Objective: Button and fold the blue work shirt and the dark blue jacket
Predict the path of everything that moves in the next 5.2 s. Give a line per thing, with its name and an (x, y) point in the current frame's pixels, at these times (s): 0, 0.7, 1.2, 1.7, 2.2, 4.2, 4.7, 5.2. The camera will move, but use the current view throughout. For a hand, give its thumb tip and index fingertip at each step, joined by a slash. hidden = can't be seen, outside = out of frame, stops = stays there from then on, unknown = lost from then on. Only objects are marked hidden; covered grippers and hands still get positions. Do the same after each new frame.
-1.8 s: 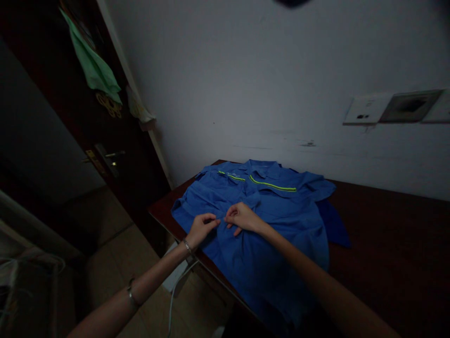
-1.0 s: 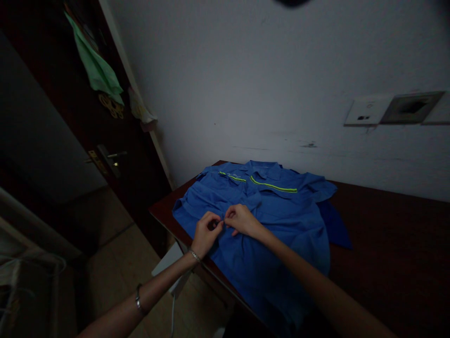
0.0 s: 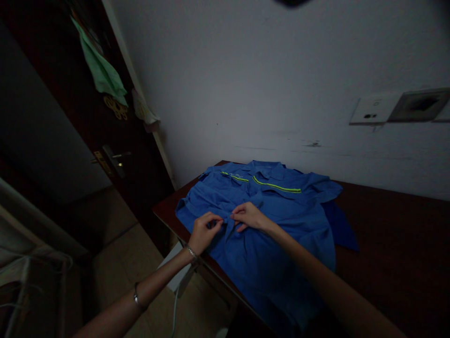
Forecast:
light blue work shirt: (264, 223) (264, 223) (264, 223) (265, 222) (264, 223) hidden (249, 196) (244, 198)
right hand: (231, 217)/(232, 218) (231, 218)/(231, 218) (231, 219)/(231, 219) (236, 214)/(236, 215) (236, 208)/(239, 214) (298, 219)/(297, 225) (306, 162)/(301, 163) (266, 143)/(261, 142)

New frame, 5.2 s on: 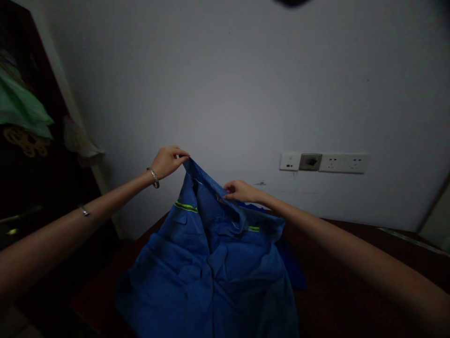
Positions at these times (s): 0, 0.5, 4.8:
light blue work shirt: (210, 266) (213, 274) (183, 265)
left hand: (188, 158)/(190, 157) (205, 165)/(205, 165) (189, 216)/(184, 211)
right hand: (226, 197)/(222, 194) (213, 176)/(212, 176) (301, 281)/(283, 266)

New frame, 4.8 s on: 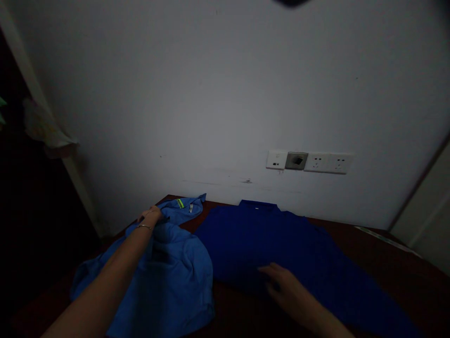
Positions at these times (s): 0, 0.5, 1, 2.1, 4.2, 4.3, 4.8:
light blue work shirt: (160, 268) (147, 261) (135, 252) stops
dark blue jacket: (271, 249) (271, 249) hidden (248, 247) outside (246, 337) (243, 297)
right hand: (277, 285)/(261, 269) outside/(127, 315) (258, 266)/(251, 256) (292, 225)/(299, 218) outside outside (279, 274)/(268, 274)

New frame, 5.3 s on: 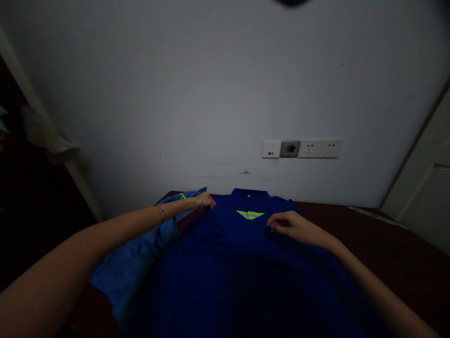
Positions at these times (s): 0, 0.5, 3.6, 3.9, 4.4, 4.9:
dark blue jacket: (245, 269) (258, 268) (242, 267) (242, 267) (246, 270) (247, 272)
left hand: (216, 205)/(219, 202) (254, 162)/(256, 155) (226, 260)/(235, 245) (244, 249)/(248, 241) (268, 242)/(269, 243) (255, 229)/(256, 227)
right hand: (275, 228)/(269, 229) (285, 198)/(282, 190) unknown

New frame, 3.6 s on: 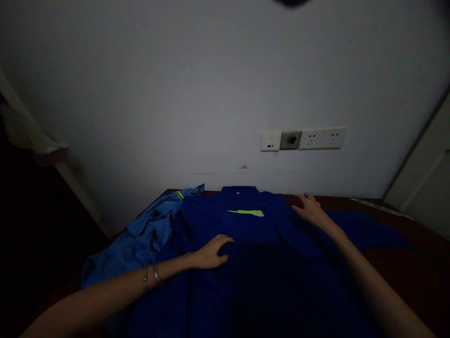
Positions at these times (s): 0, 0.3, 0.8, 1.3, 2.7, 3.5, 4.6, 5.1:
dark blue jacket: (243, 267) (243, 267) (247, 270) (248, 272) (243, 279) (248, 281) stops
left hand: (226, 260)/(235, 244) (244, 248)/(248, 240) (269, 240)/(270, 240) (256, 226)/(256, 224) (262, 232)/(261, 231) (260, 231)/(258, 226) (259, 226)/(258, 230) (258, 227)/(259, 232)

